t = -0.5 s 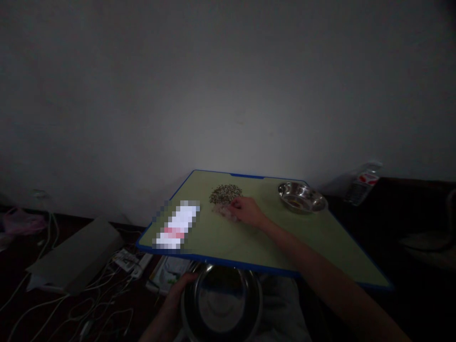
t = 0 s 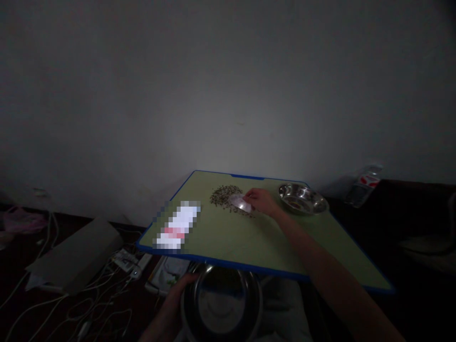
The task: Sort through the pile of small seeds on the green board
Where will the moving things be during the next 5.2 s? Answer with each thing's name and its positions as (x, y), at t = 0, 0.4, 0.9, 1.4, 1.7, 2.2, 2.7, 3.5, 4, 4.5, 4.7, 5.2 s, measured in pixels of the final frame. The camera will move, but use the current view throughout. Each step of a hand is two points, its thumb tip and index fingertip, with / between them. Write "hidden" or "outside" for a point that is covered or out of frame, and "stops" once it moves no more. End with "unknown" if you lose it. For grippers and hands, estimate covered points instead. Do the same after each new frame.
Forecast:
clear pink plastic protractor: (240, 203) (239, 189) (235, 199) (234, 201) (234, 201) (229, 203) (228, 204) (228, 206) stops
right hand: (244, 198)/(246, 200) (244, 187)/(245, 188) (238, 197)/(238, 195) (238, 199)/(238, 197) (235, 200)/(237, 199) (233, 203)/(234, 202) (232, 205)/(233, 204) (231, 206)/(232, 206) stops

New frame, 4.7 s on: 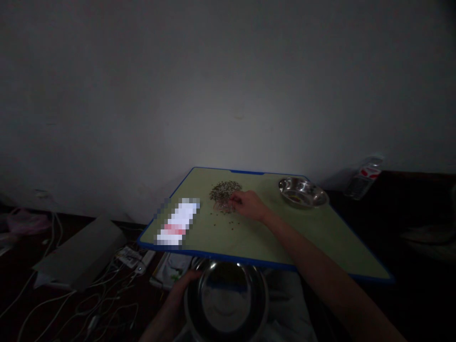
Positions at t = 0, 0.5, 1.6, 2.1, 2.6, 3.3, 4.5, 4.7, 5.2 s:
clear pink plastic protractor: (226, 203) (226, 204) (242, 206) (242, 212) (243, 215) (243, 226) (244, 246) (244, 246) (227, 238)
round stainless steel bowl: (227, 297) (227, 297) (229, 298) (230, 298) (230, 298) (231, 298) (232, 301) (232, 300) (216, 296)
left hand: (204, 271)/(209, 279) (203, 271)/(209, 280) (203, 273)/(209, 280) (205, 272)/(210, 281) (205, 273)/(210, 281) (205, 275)/(210, 282) (207, 276)/(212, 283) (206, 276)/(211, 281) (194, 269)/(199, 272)
right hand: (230, 203)/(230, 203) (231, 203)/(232, 204) (252, 205)/(253, 207) (250, 208)/(251, 211) (250, 211)/(251, 213) (248, 221)/(250, 222) (252, 243)/(251, 241) (251, 242)/(251, 239) (234, 235)/(238, 234)

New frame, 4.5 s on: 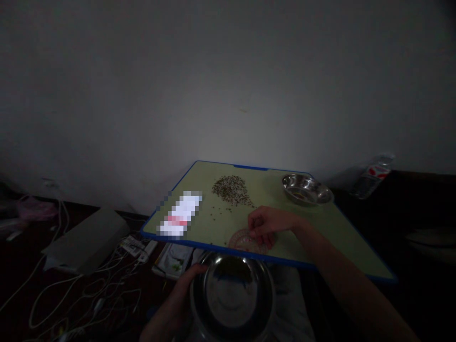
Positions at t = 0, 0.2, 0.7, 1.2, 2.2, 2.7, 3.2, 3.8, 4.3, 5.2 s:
clear pink plastic protractor: (246, 240) (245, 240) (229, 232) (224, 237) (224, 205) (220, 210) (219, 217) (218, 234) (220, 230) (209, 225)
round stainless steel bowl: (232, 292) (232, 291) (216, 286) (217, 286) (209, 280) (204, 280) (204, 281) (203, 279) (202, 279) (192, 277)
left hand: (208, 267)/(213, 274) (207, 267)/(211, 272) (195, 260)/(200, 263) (190, 265)/(195, 261) (187, 253)/(198, 255) (183, 253)/(191, 258) (183, 253)/(189, 258) (180, 253)/(184, 256) (181, 253)/(188, 256) (173, 255)/(179, 259)
right hand: (254, 238)/(253, 235) (253, 237)/(252, 234) (236, 228)/(240, 228) (230, 233)/(232, 233) (228, 200)/(230, 205) (226, 206)/(226, 209) (224, 211)/(224, 212) (225, 228)/(224, 230) (225, 223)/(225, 228) (213, 217)/(211, 218)

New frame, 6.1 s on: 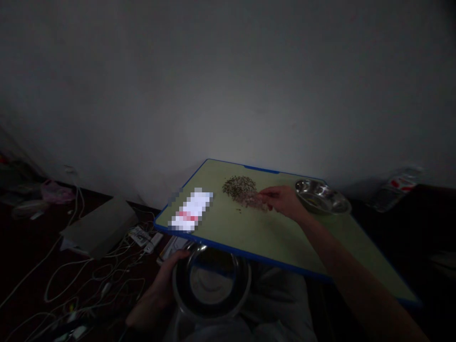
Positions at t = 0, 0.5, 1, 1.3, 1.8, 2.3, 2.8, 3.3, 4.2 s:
clear pink plastic protractor: (255, 201) (251, 205) (246, 205) (243, 206) (243, 206) (242, 208) (241, 210) (241, 209) (247, 209)
round stainless steel bowl: (212, 281) (228, 289) (227, 289) (228, 289) (228, 289) (228, 289) (229, 290) (229, 290) (235, 294)
left hand: (193, 253)/(198, 259) (206, 260)/(211, 264) (205, 259)/(212, 265) (205, 258)/(210, 266) (205, 260)/(211, 266) (206, 259)/(212, 267) (207, 260)/(213, 267) (207, 260)/(212, 267) (211, 264)/(216, 270)
right hand: (258, 198)/(256, 199) (255, 201)/(253, 202) (252, 201)/(250, 201) (250, 202)/(249, 203) (250, 202)/(248, 204) (249, 203)/(247, 206) (248, 204)/(247, 207) (248, 204)/(246, 206) (254, 205)/(253, 208)

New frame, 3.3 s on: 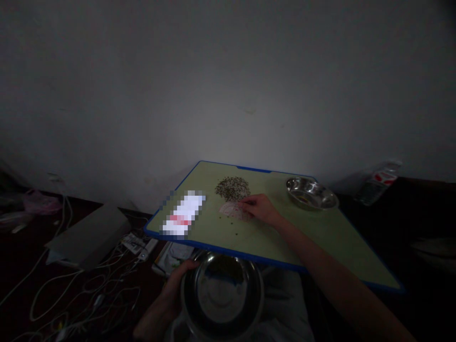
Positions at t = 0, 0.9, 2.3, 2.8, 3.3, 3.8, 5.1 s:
clear pink plastic protractor: (233, 210) (239, 209) (241, 211) (232, 211) (227, 229) (226, 234) (238, 221)
round stainless steel bowl: (222, 292) (228, 296) (225, 291) (215, 282) (212, 281) (212, 281) (221, 289)
left hand: (200, 263)/(205, 270) (204, 267)/(209, 273) (202, 266)/(207, 270) (195, 257)/(200, 261) (193, 254)/(198, 256) (191, 254)/(196, 256) (200, 260)/(204, 262)
right hand: (240, 205)/(239, 207) (246, 205)/(245, 208) (247, 209)/(247, 212) (238, 206)/(237, 210) (233, 223)/(231, 225) (233, 228)/(232, 231) (246, 217)/(245, 218)

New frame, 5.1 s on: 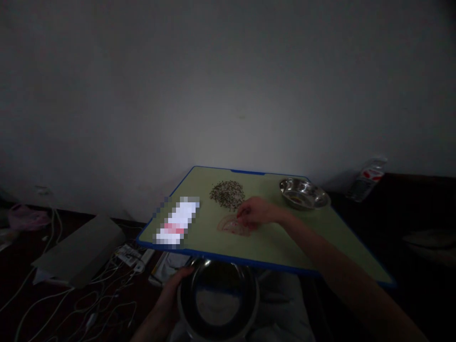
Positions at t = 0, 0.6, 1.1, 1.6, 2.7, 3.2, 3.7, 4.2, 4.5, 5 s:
clear pink plastic protractor: (233, 225) (250, 188) (260, 202) (251, 205) (245, 200) (243, 202) (241, 204) (242, 206) (242, 207) (242, 210)
round stainless steel bowl: (218, 297) (230, 297) (235, 297) hidden hidden (246, 299) stops
left hand: (196, 268)/(200, 270) (204, 269)/(210, 273) (210, 263)/(215, 263) unknown
right hand: (241, 220)/(240, 222) (254, 186)/(254, 187) (257, 200)/(260, 209) (249, 199)/(251, 201) (252, 197)/(250, 197) (252, 199)/(249, 198) (250, 202)/(247, 201) (251, 201)/(248, 201) (251, 203)/(247, 204) (250, 205)/(246, 205)

